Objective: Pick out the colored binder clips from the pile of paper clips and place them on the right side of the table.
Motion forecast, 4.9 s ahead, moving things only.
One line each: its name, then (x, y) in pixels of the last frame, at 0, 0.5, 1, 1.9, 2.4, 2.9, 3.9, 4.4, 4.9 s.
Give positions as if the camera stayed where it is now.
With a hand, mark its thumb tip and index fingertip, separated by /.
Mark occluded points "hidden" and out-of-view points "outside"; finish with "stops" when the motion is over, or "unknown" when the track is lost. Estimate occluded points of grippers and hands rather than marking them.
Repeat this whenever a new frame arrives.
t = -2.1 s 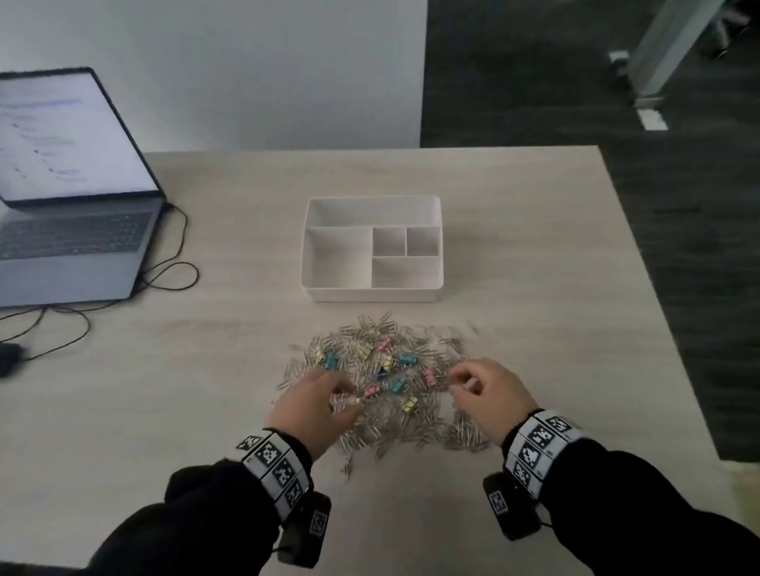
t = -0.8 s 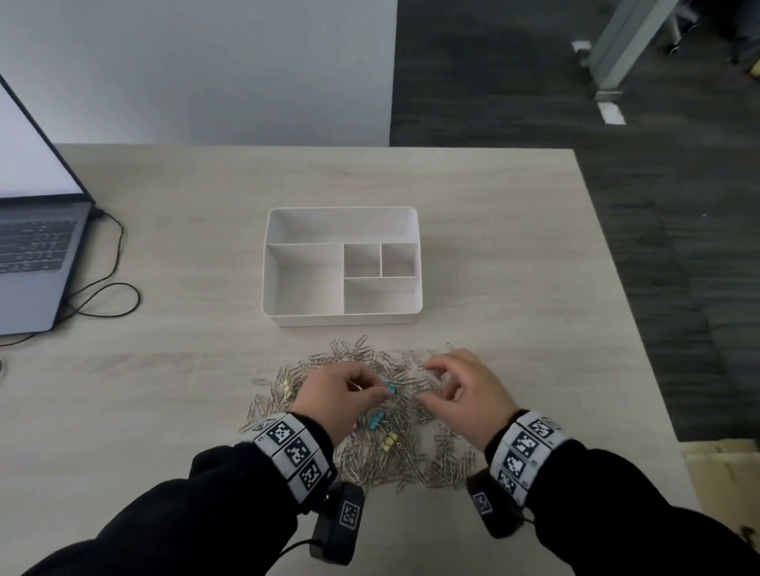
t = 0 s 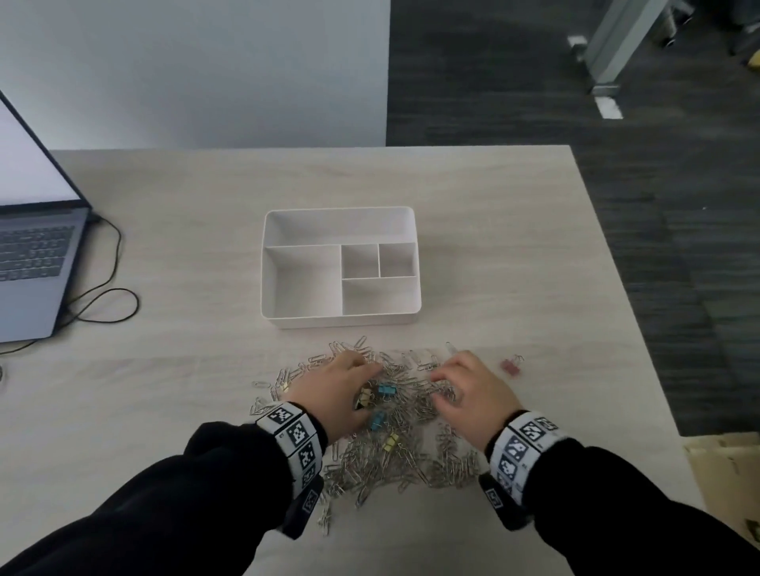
teal binder clip: (387, 390) (389, 402) (496, 374) (504, 372) stops
dark blue binder clip: hidden hidden (330, 410) (365, 402) (385, 398) (489, 415) (466, 387) (492, 380) (492, 380)
left hand: (375, 408)/(388, 361) (354, 395)/(362, 399) (322, 399)/(331, 394) (315, 433)/(319, 429) (375, 392)/(372, 396) (489, 413)/(495, 403) (296, 387)/(304, 378) (285, 412)/(283, 373) (292, 402)/(298, 398)
right hand: (429, 391)/(425, 372) (393, 393)/(387, 395) (480, 372)/(475, 365) (358, 394)/(353, 397) (402, 402)/(396, 400) (494, 421)/(490, 416) (450, 388)/(446, 387) (377, 457)/(367, 418) (378, 428)/(375, 429)

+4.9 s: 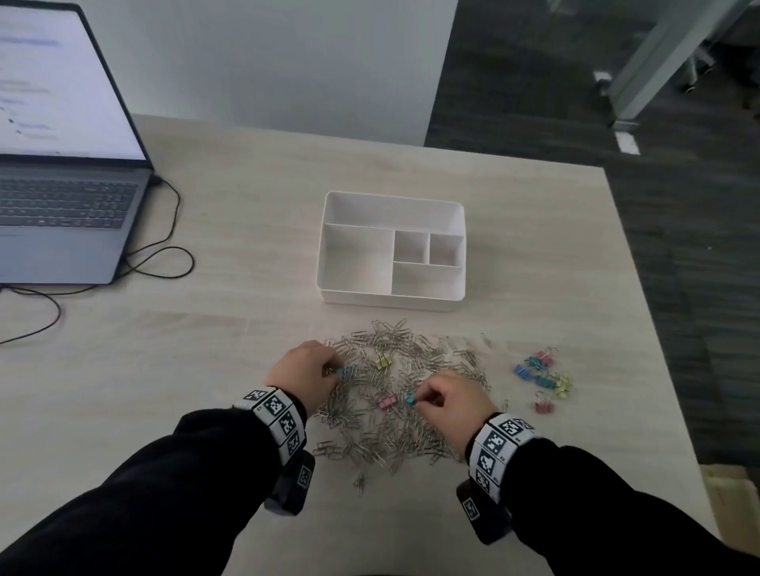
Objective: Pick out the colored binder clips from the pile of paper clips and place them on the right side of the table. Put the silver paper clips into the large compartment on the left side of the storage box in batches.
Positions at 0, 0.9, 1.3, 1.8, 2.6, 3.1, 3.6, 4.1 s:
teal binder clip: (411, 400) (398, 392) (392, 389) (507, 382) hidden hidden hidden hidden
pink binder clip: (388, 403) hidden hidden (504, 391) hidden hidden hidden hidden
left hand: (339, 369)/(343, 366) (385, 344)/(375, 348) (383, 338)/(385, 345) (438, 354)/(438, 361) (550, 391)/(554, 393) (437, 364)/(441, 357) (330, 403)/(285, 358) (361, 427)/(337, 358)
right hand: (419, 401)/(415, 401) (390, 407)/(395, 408) (403, 398)/(397, 400) (515, 396)/(517, 403) (578, 428)/(569, 420) (527, 409)/(523, 405) (461, 433)/(462, 396) (424, 419)/(435, 362)

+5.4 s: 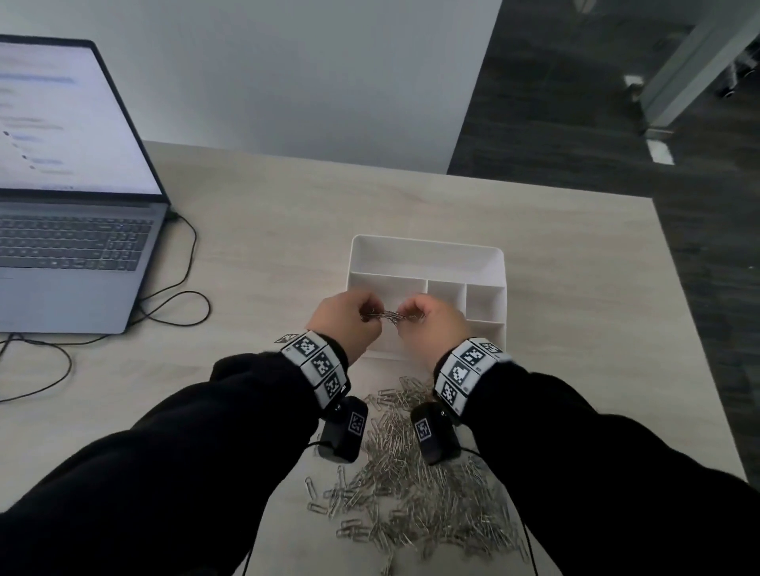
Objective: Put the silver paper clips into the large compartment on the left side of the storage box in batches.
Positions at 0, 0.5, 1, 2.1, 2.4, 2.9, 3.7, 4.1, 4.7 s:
bunch of silver paper clips: (389, 316) (388, 322) (386, 331) (386, 331) (386, 331) (386, 331) hidden hidden hidden
bunch of silver paper clips: hidden hidden hidden (426, 479) (418, 474) (411, 458) (388, 307) (382, 311) (384, 321)
left hand: (375, 318)/(382, 313) (385, 326)/(386, 313) (342, 423)/(341, 395) (413, 519)/(413, 431) (397, 490)/(406, 459) (368, 475)/(374, 469) (373, 307)/(371, 304) (370, 287)/(375, 286) (327, 408)/(325, 384)
right hand: (401, 324)/(396, 322) (390, 329)/(386, 315) (452, 427)/(453, 391) (442, 547)/(442, 444) (433, 497)/(422, 455) (447, 473)/(442, 470) (399, 316)/(397, 318) (395, 297)/(389, 295) (449, 410)/(446, 397)

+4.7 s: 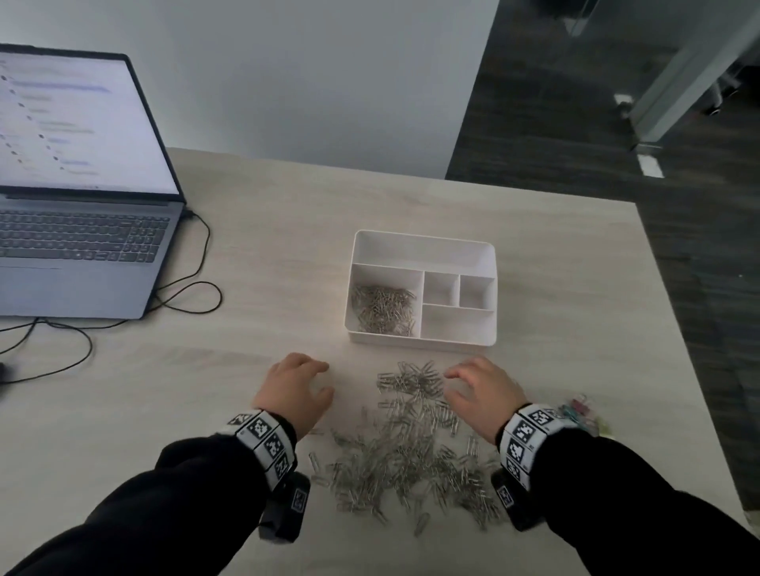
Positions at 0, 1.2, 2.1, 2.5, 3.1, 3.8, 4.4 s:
bunch of silver paper clips: hidden (423, 458) (417, 451) (412, 439) (396, 377) (381, 294) (384, 303)
left hand: (330, 385)/(328, 365) (403, 486)/(393, 412) (398, 490)/(405, 413) (392, 451)/(398, 427) (380, 385)/(383, 379) (371, 291)/(382, 286) (366, 321)/(375, 323)
right hand: (443, 387)/(441, 377) (451, 475)/(450, 417) (429, 484)/(425, 415) (429, 449)/(416, 426) (407, 391)/(401, 385) (382, 305)/(375, 303) (408, 316)/(399, 318)

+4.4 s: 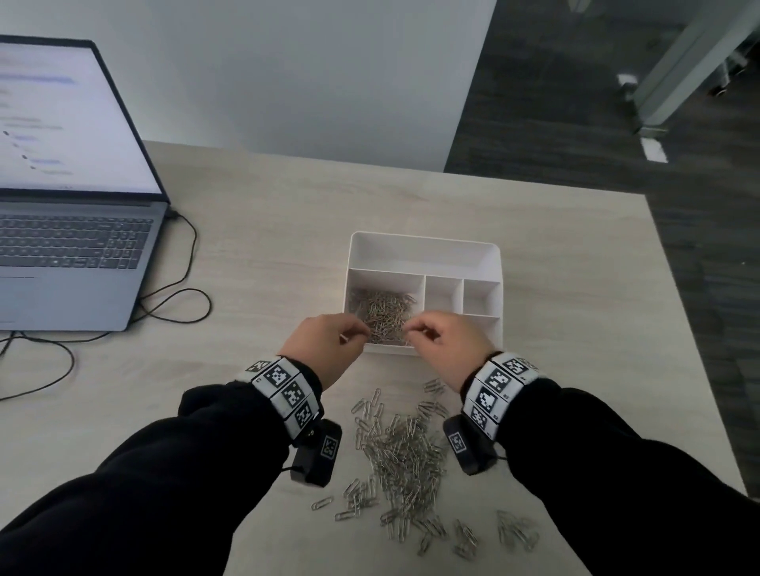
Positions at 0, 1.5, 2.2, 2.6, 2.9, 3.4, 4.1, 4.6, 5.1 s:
bunch of silver paper clips: hidden (416, 478) (430, 433) (397, 338) (389, 292) (383, 314) hidden hidden hidden
bunch of silver paper clips: hidden hidden hidden hidden hidden (407, 481) (407, 481) (388, 491) (415, 487)
left hand: (364, 333)/(374, 335) (390, 477)/(399, 461) (365, 426)/(366, 424) (364, 328)/(365, 325) (368, 292)/(373, 289) (363, 300)/(371, 296) (360, 457)/(364, 418) (345, 497)/(323, 461) (352, 499)/(355, 494)
right hand: (409, 329)/(399, 330) (430, 487)/(423, 470) (430, 444)/(429, 440) (401, 354)/(404, 345) (394, 298)/(397, 298) (411, 307)/(401, 301) (434, 465)/(421, 417) (407, 476)/(398, 416) (474, 479)/(473, 428)

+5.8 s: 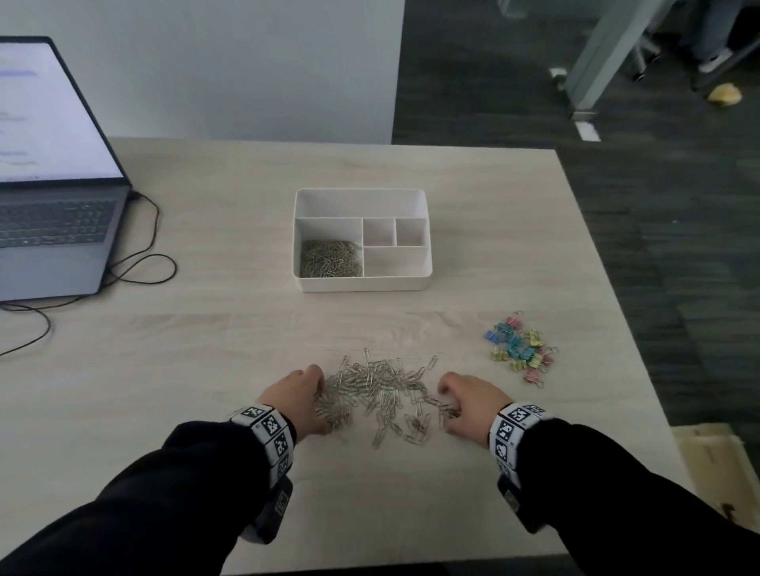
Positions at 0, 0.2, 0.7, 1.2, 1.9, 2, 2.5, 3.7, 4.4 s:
bunch of silver paper clips: (380, 390) (379, 390) (377, 394) (378, 394) (369, 368) (366, 362) (335, 267) (329, 256) (329, 256)
left hand: (330, 424)/(321, 389) (345, 416)/(340, 389) (357, 429)/(338, 360) (364, 433)/(356, 355) (363, 374)/(360, 367) (359, 368)/(358, 366) (335, 272)/(334, 268) (317, 344)/(330, 317) (329, 406)/(330, 366)
right hand: (447, 424)/(439, 392) (417, 410)/(409, 395) (400, 405)/(413, 350) (392, 429)/(393, 352) (372, 369)/(371, 367) (370, 365)/(366, 362) (336, 270)/(337, 268) (381, 337)/(363, 316) (389, 388)/(377, 353)

